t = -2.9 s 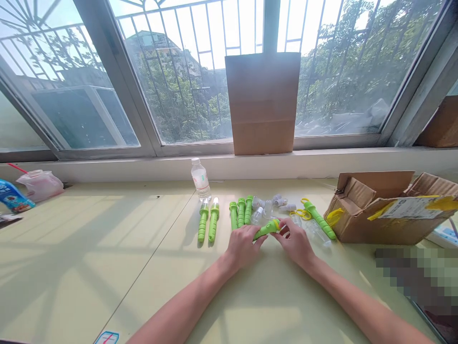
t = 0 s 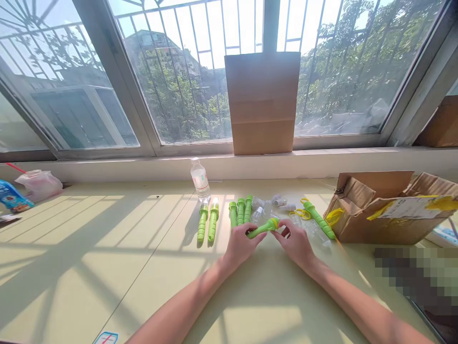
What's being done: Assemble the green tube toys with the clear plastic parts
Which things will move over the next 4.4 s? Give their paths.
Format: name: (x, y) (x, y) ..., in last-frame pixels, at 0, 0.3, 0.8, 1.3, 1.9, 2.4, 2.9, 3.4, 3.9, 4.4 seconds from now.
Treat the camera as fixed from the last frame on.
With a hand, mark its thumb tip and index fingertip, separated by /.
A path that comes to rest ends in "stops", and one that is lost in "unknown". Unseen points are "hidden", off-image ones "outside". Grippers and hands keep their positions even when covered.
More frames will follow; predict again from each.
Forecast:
left hand: (265, 234)/(261, 232) (266, 239)/(261, 230) (261, 237)/(262, 230) (264, 237)/(264, 232) (265, 234)/(265, 234) (265, 231)/(265, 237) (266, 231)/(266, 239) (262, 236)/(262, 231) stops

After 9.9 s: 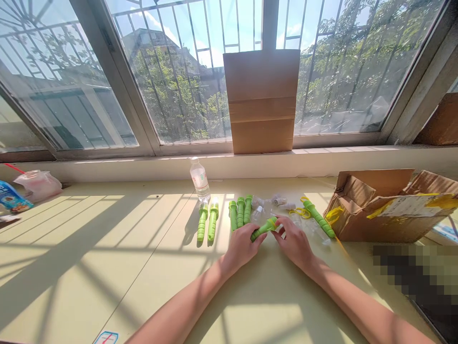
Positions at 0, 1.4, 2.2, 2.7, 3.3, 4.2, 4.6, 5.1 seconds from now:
right hand: (277, 230)/(275, 228) (277, 232)/(275, 228) (277, 230)/(275, 228) (276, 229)/(274, 228) (277, 228)/(275, 233) (278, 226)/(276, 227) (281, 221)/(281, 222) (283, 220)/(282, 220)

